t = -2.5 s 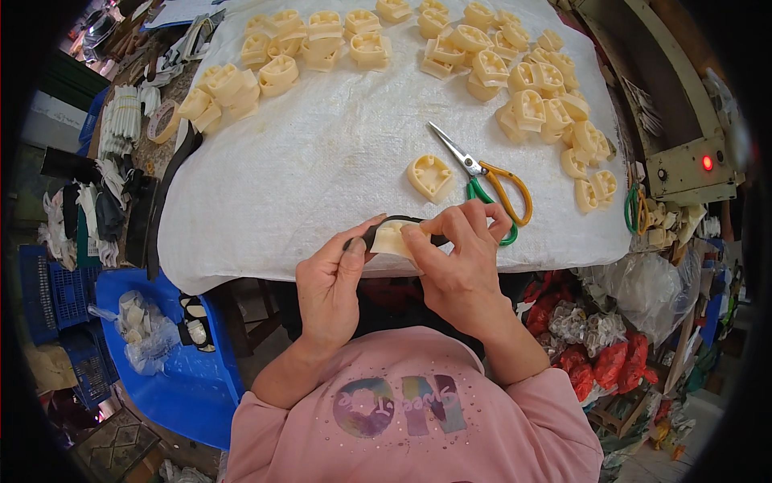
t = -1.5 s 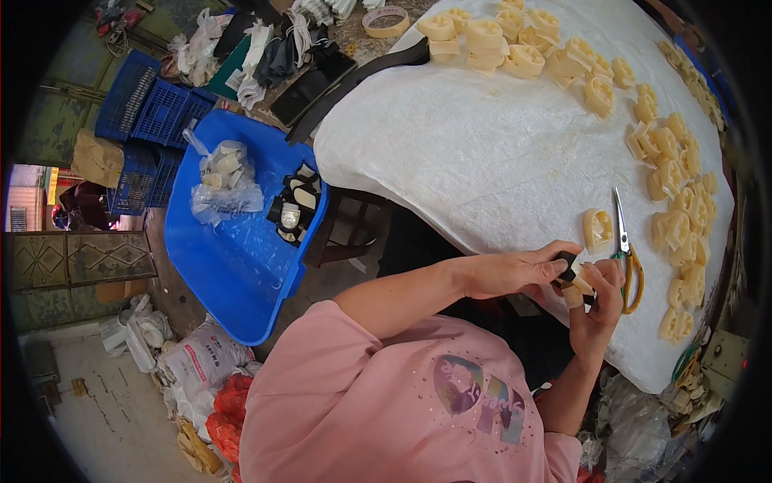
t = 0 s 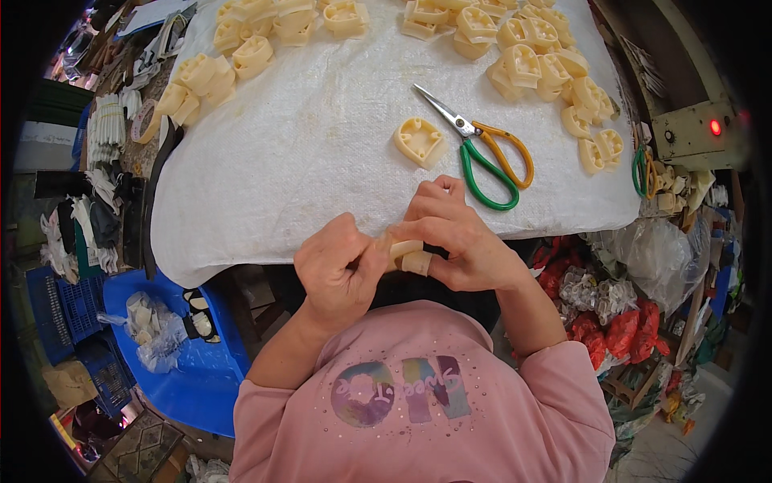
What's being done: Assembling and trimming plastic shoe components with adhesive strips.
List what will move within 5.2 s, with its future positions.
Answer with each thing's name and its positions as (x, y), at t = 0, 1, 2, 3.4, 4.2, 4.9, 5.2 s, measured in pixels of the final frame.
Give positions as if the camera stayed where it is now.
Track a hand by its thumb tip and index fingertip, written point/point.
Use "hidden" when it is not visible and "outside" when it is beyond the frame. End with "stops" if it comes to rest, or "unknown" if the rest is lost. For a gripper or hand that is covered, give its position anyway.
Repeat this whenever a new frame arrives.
cream plastic shoe heel: (402, 250) (400, 231) (402, 224) (413, 233) (413, 223) (407, 253) (389, 243)
black adhesive strip: hidden (412, 208) (403, 210) (390, 227) (412, 191) (383, 237) (383, 215)
left hand: (389, 244)/(376, 245) (385, 256)/(395, 247) (385, 248)/(395, 242) (409, 236)/(400, 226) (397, 297)/(396, 241) (345, 233)/(383, 171) (352, 209)/(361, 166)
right hand: (413, 259)/(393, 239) (452, 219)/(433, 205) (449, 205)/(419, 186) (420, 214)/(427, 208) (419, 264)/(424, 162) (399, 195)/(382, 203) (392, 228)/(371, 205)

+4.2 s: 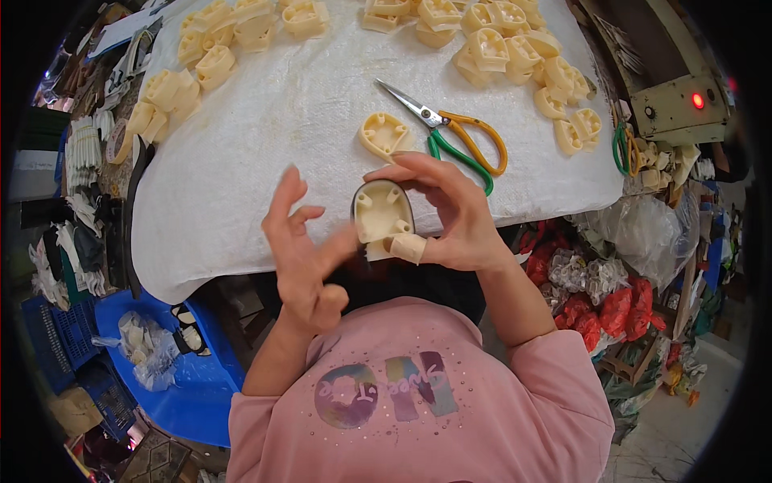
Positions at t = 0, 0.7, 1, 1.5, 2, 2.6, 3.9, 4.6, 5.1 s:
cream plastic shoe heel: (382, 215) (378, 246) (360, 237) (354, 224) (360, 208) (373, 221) (400, 219) (371, 232) (379, 238)
black adhesive strip: (379, 182) (353, 232) (352, 209) (336, 198) (346, 199) (364, 198) (375, 211) (387, 211) (384, 207)
left hand: (369, 292)/(363, 235) (311, 231)/(350, 165) (318, 206)/(328, 161) (334, 218)/(329, 172) (376, 267)/(303, 164) (373, 247)/(355, 192) (376, 247)/(373, 243) (361, 240)/(360, 241) (364, 247)/(366, 250)
right hand: (393, 256)/(389, 151) (366, 188)/(351, 197) (361, 222)/(339, 200) (374, 222)/(349, 184) (356, 233)/(364, 180) (385, 193)/(379, 191) (403, 187)/(388, 183) (410, 202)/(378, 182) (405, 249)/(391, 227)

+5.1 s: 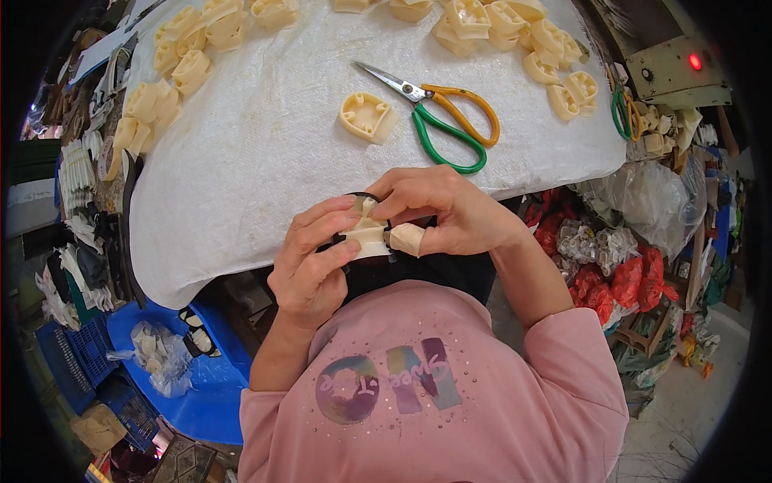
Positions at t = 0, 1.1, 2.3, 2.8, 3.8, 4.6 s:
cream plastic shoe heel: (365, 229) (354, 229) (197, 270) hidden hidden hidden
black adhesive strip: (368, 197) (374, 222) (201, 261) hidden hidden hidden
black adhesive strip: hidden hidden hidden hidden (94, 175) (290, 216)
black adhesive strip: hidden hidden hidden hidden (83, 187) (302, 156)
black adhesive strip: hidden hidden hidden hidden (94, 175) (269, 214)
left hand: (352, 240)/(353, 244) (346, 240)/(340, 244) (202, 280)/(192, 270) (184, 341)/(166, 330) (86, 170)/(80, 158) (202, 199)/(184, 178)
right hand: (394, 238)/(377, 216) (387, 230)/(359, 202) (365, 188)/(343, 145) (385, 144)/(375, 123) (334, 184)/(321, 149) (355, 167)/(333, 144)

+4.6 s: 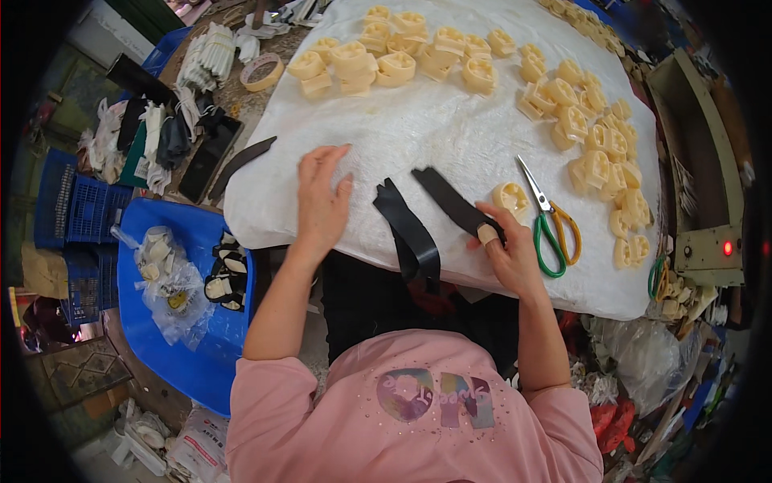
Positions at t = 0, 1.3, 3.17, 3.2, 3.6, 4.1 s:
cream plastic shoe heel: (510, 199) (510, 199) (507, 206) (507, 206) (509, 182) (498, 158)
black adhesive strip: (413, 239) (424, 233) (427, 209) (414, 206) (425, 206) (441, 216)
black adhesive strip: (456, 203) (476, 231) stops
black adhesive strip: (401, 227) (402, 217) (390, 204) stops
left hand: (349, 177)/(346, 148) (413, 266)/(426, 255) (412, 211)/(420, 203) (412, 211)/(422, 203) (432, 211)/(423, 173) (449, 227)/(457, 196)
right hand: (485, 234)/(478, 207) (462, 270)/(454, 234) (525, 233)/(514, 210) (523, 234)/(510, 212) (526, 212)/(520, 181) (515, 183)/(502, 143)

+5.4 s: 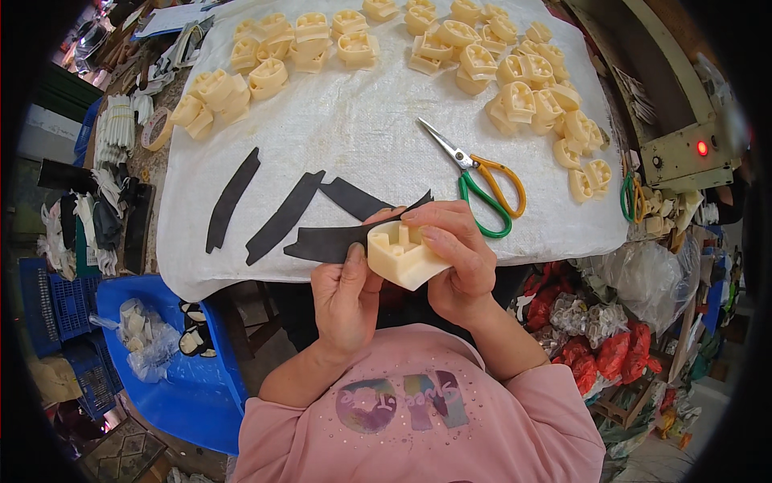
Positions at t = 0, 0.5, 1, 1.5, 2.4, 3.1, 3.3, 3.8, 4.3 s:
cream plastic shoe heel: (404, 254) (400, 244) (401, 234) (402, 232) (398, 243) (409, 244) (408, 250) (415, 263) (404, 256)
black adhesive strip: (350, 238) (357, 233) (372, 231) (379, 226) (393, 224) (389, 243) stops
left hand: (348, 248)/(385, 224) (334, 245)/(361, 236) (363, 237)/(379, 222) (360, 236)/(378, 220) (374, 243)/(406, 216) (371, 253)/(372, 228) (386, 255)/(384, 238) (403, 246)/(392, 247) (398, 265)/(393, 257)
right hand: (420, 248)/(422, 236) (424, 253)/(414, 233) (425, 260)/(400, 234) (418, 261)/(403, 231) (421, 256)/(402, 246) (428, 257)/(410, 236) (425, 262)/(407, 237) (430, 273)/(408, 249) (423, 267)/(404, 244)

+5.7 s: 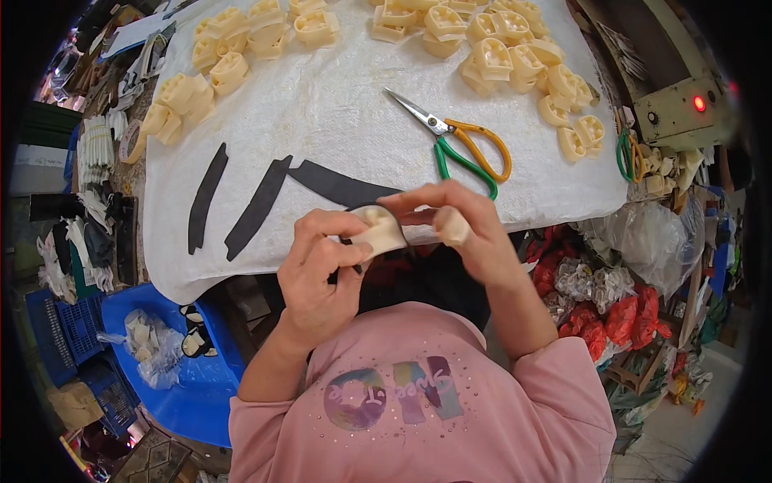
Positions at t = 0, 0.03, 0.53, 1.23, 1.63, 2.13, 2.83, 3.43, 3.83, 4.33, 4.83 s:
cream plastic shoe heel: (379, 231) (384, 235) (380, 224) (394, 261) (399, 277) (427, 277) (401, 330) (382, 315) (374, 310) (371, 246) (377, 241)
black adhesive strip: (386, 208) (394, 211) (394, 210) (392, 289) (408, 301) (403, 257) (395, 297) (368, 283) (357, 282) (366, 240) (372, 265)
left hand: (366, 250)/(368, 249) (369, 252)/(369, 251) (369, 233)/(356, 225) (387, 251)/(374, 242) (393, 271)/(379, 263) (361, 379)/(367, 262) (354, 343)/(386, 240) (356, 306)/(355, 246) (346, 314)/(351, 246) (384, 309)/(329, 210) (375, 257)/(367, 208)
right hand: (415, 228)/(397, 189) (419, 221)/(400, 181) (400, 206)/(390, 165) (402, 234)/(403, 229) (458, 209)/(437, 192) (428, 299)/(444, 227) (402, 286)/(375, 261) (392, 318)/(369, 269) (396, 310)/(375, 264) (373, 268)/(376, 214) (388, 205)/(378, 213)

